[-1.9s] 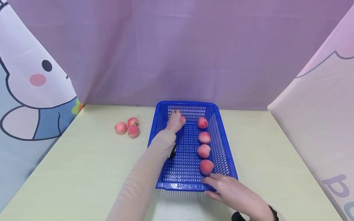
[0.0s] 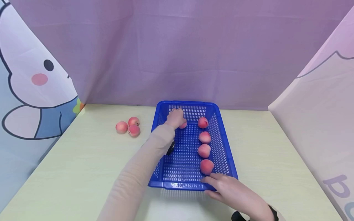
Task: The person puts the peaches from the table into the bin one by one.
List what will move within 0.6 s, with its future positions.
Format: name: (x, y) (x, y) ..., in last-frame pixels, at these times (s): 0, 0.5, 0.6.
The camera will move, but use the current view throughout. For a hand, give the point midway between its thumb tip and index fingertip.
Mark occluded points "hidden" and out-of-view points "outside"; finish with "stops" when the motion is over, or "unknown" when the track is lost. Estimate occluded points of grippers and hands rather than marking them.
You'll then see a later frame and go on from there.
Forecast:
left hand: (182, 116) (187, 122) (186, 123)

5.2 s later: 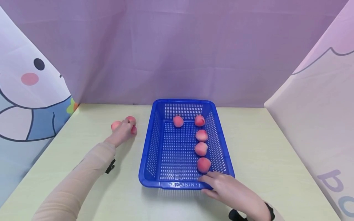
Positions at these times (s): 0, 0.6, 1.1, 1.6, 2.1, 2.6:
pink peach: (132, 130) (133, 127) (133, 124) (136, 122) (142, 117) (153, 115)
left hand: (132, 128) (134, 128) (134, 125) (135, 123) (140, 118) (151, 115)

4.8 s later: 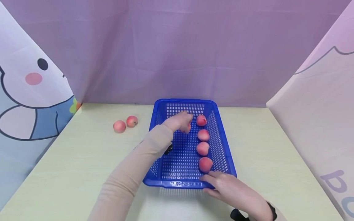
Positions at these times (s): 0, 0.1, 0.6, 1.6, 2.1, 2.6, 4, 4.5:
pink peach: (185, 128) (185, 128) (183, 130) hidden hidden (180, 134) stops

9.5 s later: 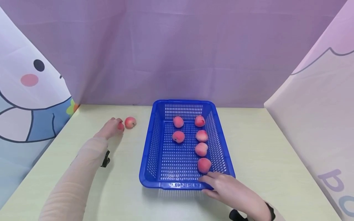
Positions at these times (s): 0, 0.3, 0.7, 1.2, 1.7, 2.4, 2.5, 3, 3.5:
pink peach: (119, 127) (118, 126) (121, 124) (126, 121) (134, 119) (149, 119) (152, 120) (164, 126) hidden
left hand: (121, 126) (120, 124) (123, 124) (129, 120) (137, 119) (152, 120) (155, 121) (167, 126) unknown

